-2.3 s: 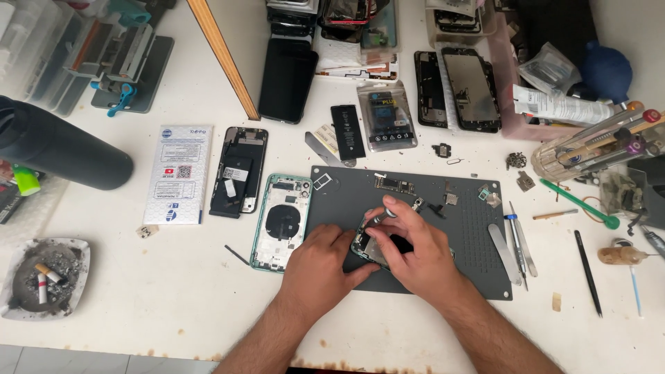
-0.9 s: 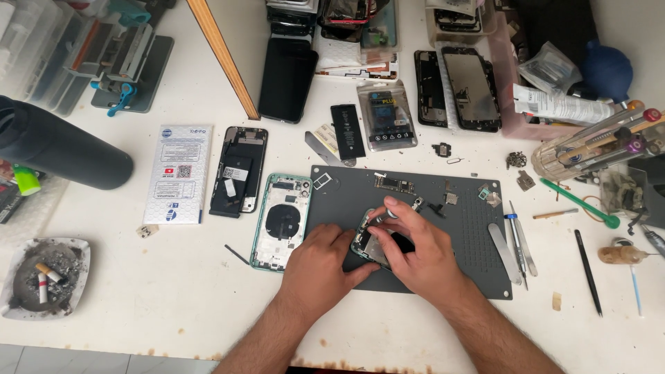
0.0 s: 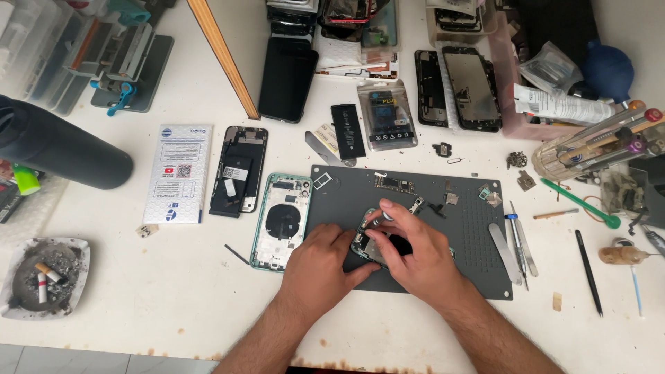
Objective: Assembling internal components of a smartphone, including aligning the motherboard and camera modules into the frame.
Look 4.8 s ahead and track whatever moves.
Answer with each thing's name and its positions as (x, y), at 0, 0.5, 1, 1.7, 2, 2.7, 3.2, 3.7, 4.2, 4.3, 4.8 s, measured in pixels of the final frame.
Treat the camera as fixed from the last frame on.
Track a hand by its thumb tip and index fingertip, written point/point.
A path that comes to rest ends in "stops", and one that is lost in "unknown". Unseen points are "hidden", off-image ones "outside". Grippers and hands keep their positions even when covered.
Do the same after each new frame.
left hand: (375, 268)/(349, 238) (375, 268)/(350, 236) (375, 268)/(350, 236) (376, 268)/(359, 236) stops

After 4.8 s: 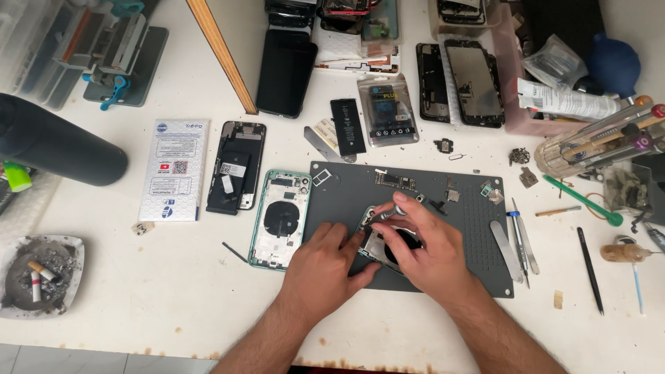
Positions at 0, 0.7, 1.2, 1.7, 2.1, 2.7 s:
right hand: (380, 227)/(395, 199) (378, 228)/(390, 201) (377, 229)/(387, 203) (376, 229)/(386, 203) (373, 231)/(382, 207) (374, 230)/(381, 211)

